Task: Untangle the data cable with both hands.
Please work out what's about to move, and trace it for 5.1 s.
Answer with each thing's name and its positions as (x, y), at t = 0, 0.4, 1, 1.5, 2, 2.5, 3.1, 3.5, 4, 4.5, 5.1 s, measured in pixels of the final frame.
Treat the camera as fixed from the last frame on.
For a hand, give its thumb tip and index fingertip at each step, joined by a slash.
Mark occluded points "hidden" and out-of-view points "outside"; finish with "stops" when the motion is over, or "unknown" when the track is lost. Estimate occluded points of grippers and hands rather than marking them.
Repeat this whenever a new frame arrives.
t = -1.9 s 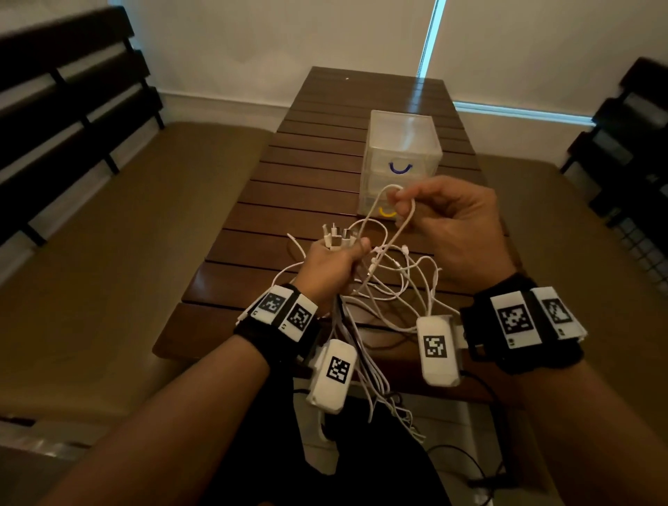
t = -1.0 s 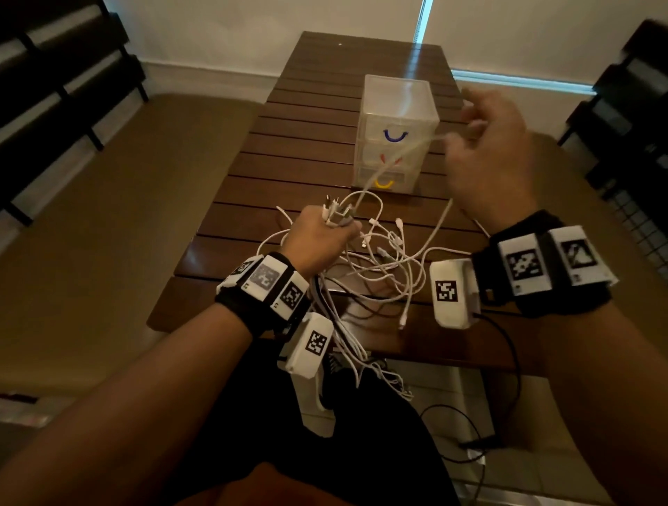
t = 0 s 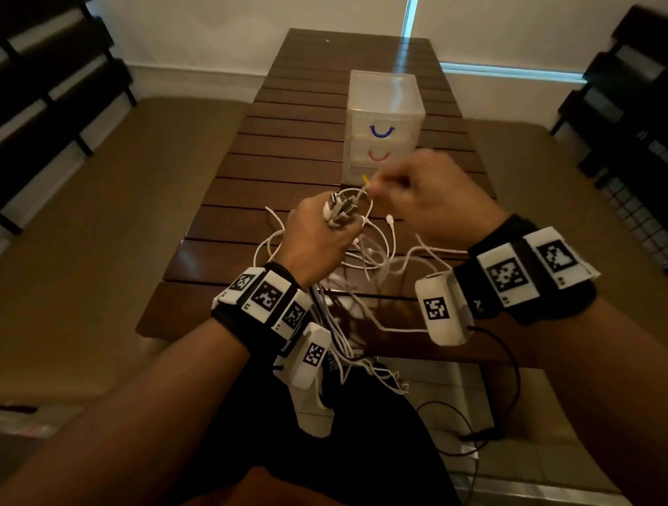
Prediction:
bundle of white data cables: (337, 221) (336, 223) (345, 212) (353, 226) (345, 232) (356, 235) (313, 222) (368, 216) (355, 211) (392, 208) (416, 196)
white data cable: (365, 190) (409, 158) (410, 169) (437, 166) (419, 206) (399, 195) (447, 196) (408, 193) (418, 194) (423, 258) (520, 327)
left hand: (358, 219)/(350, 227) (363, 222)/(347, 234) (372, 215)/(359, 226) (379, 240)/(363, 249) (368, 240)/(354, 249) (382, 253)/(367, 255) (335, 222)/(324, 224) (401, 229)/(396, 228) (369, 217)/(363, 222) (415, 225)/(400, 226) (440, 216)/(459, 203)
right hand: (368, 182)/(363, 196) (420, 144)/(411, 129) (370, 207)/(368, 218) (393, 197)/(386, 201) (370, 236)/(372, 241) (377, 208)/(368, 212) (487, 184)/(472, 188) (411, 191)/(397, 192) (442, 185)/(435, 180) (415, 218)/(408, 221) (609, 281)/(597, 284)

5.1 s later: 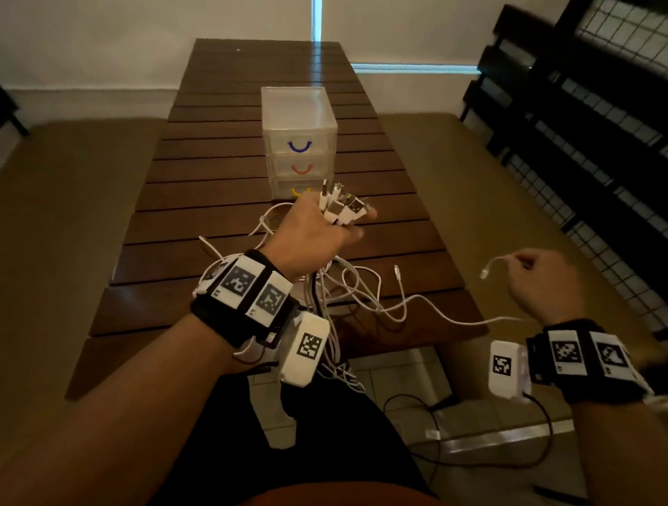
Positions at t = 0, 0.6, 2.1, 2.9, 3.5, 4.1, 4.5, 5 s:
bundle of white data cables: (334, 214) (423, 239) (549, 259) (499, 233) (485, 255) (408, 315) (323, 234) (297, 235)
white data cable: (444, 313) (425, 337) (498, 341) hidden hidden hidden hidden hidden
white data cable: hidden hidden hidden hidden hidden hidden (374, 272) (373, 244)
left hand: (359, 228)/(372, 215) (461, 253)/(468, 266) (589, 291)/(612, 309) (567, 224)/(565, 259) (512, 264)/(526, 284) (436, 247)/(444, 240) (352, 219)/(354, 245) (323, 229)/(340, 239)
right hand: (508, 257)/(501, 261) (407, 354)/(412, 331) (519, 357)/(507, 370) (447, 343)/(467, 371) (535, 272)/(520, 268) (411, 171)/(381, 227) (387, 289)/(397, 283) (393, 221)/(391, 227)

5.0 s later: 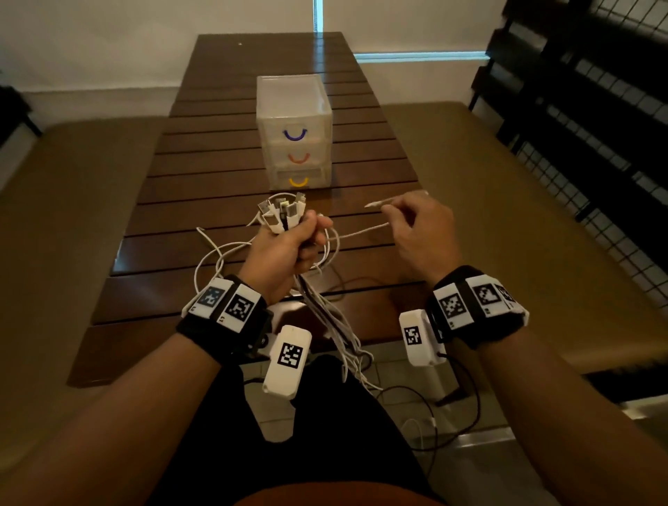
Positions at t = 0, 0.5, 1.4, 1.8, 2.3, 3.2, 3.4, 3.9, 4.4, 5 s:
bundle of white data cables: (286, 221) (312, 219) (296, 222) (297, 221) (253, 209) (291, 221) (296, 221) (264, 231) (269, 226) (296, 221)
white data cable: (365, 230) (349, 212) (350, 205) (321, 241) (359, 240) (374, 210) (362, 249) (402, 137) (375, 157) (336, 199)
left hand: (313, 215)/(329, 225) (335, 201)/(353, 219) (319, 217)/(329, 227) (331, 220)/(329, 224) (281, 191)/(275, 217) (314, 215)/(314, 222) (317, 218)/(320, 222) (286, 224)/(289, 235) (292, 216)/(295, 230) (318, 213)/(319, 228)
right hand: (385, 206)/(384, 212) (338, 256)/(338, 269) (350, 216)/(341, 235) (318, 241)/(320, 268) (380, 226)/(379, 239) (413, 201)/(374, 180) (390, 164)/(367, 148) (437, 136)/(428, 131) (386, 154)/(372, 165) (342, 188)/(335, 195)

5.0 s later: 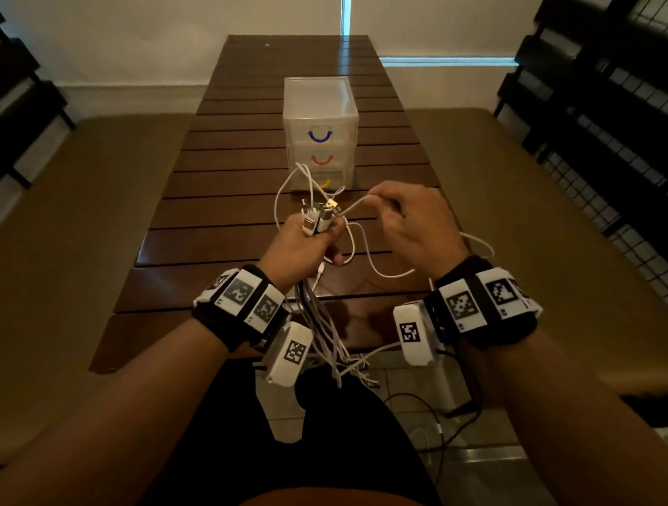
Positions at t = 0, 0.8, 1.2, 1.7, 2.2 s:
bundle of white data cables: (318, 223) (349, 222) (419, 240) (496, 256) (517, 249)
white data cable: (360, 202) (407, 201) (449, 288) (540, 352) hidden
left hand: (341, 216)/(341, 231) (376, 228)/(382, 228) (441, 257)/(438, 269) (528, 268)/(538, 293) (613, 277)/(623, 305)
right hand: (368, 192)/(360, 199) (405, 199)/(392, 201) (448, 255)/(438, 234) (552, 338)/(578, 319) (486, 428)/(479, 422)

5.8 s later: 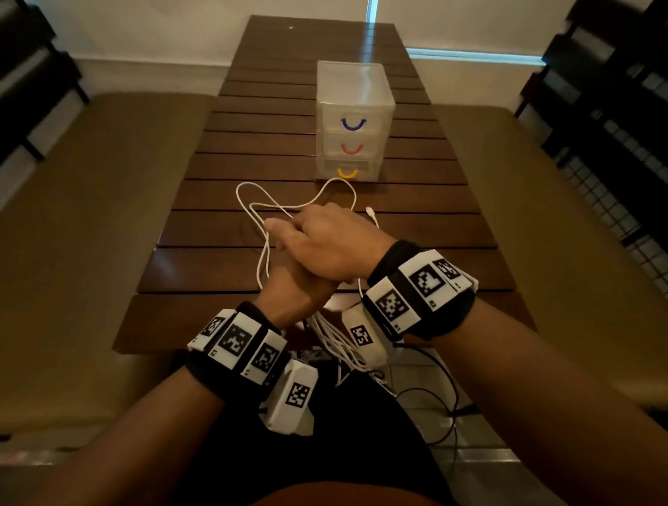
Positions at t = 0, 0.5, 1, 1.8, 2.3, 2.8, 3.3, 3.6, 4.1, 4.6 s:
bundle of white data cables: hidden (330, 337) (252, 254) (238, 263) (275, 244) (315, 221) (283, 228) (296, 228) (289, 196) (303, 212)
white data cable: (374, 219) (374, 219) (361, 273) (354, 249) (398, 194) (365, 248) (350, 236) (352, 235) (354, 224) (405, 140)
right hand: (265, 216)/(289, 256) (267, 204)/(267, 244) (397, 279)/(424, 287) (376, 233)/(383, 237) (442, 164)/(437, 159) (358, 245)/(356, 237) (385, 245)/(386, 235) (362, 238)/(367, 204) (359, 206)/(344, 211) (437, 161)/(412, 165)

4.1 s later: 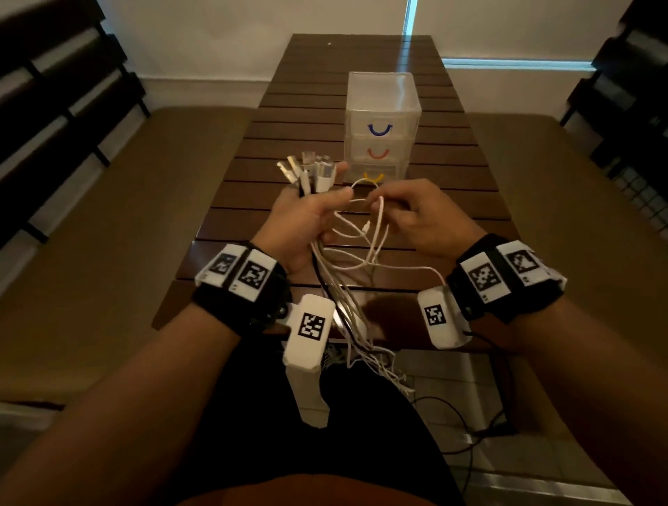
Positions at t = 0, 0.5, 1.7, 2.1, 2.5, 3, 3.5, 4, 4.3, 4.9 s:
bundle of white data cables: (311, 193) (326, 210) (337, 208) (333, 206) (367, 221) (435, 224) (368, 241) (359, 243) (324, 239) (351, 235)
white data cable: (376, 224) (428, 143) (424, 165) (400, 216) (479, 241) (505, 331) hidden hidden hidden hidden
thin white data cable: (360, 186) (360, 186) (360, 186) (360, 186) (360, 186) (360, 186) (360, 186) (374, 298) (397, 244) (391, 258)
left hand: (348, 192)/(353, 170) (352, 204)/(349, 212) (366, 213)/(362, 217) (364, 207)/(359, 210) (394, 235)/(383, 239) (457, 237)/(473, 249) (392, 257)/(408, 268) (385, 258)/(401, 274) (350, 244)/(370, 245) (385, 243)/(384, 242)
right hand: (377, 204)/(364, 209) (455, 161)/(430, 166) (429, 150)/(417, 146) (416, 197)/(424, 137) (509, 158)/(491, 161) (574, 331)/(596, 313) (366, 334)/(386, 321) (372, 316)/(379, 324) (441, 222)/(436, 233) (381, 272)/(372, 275)

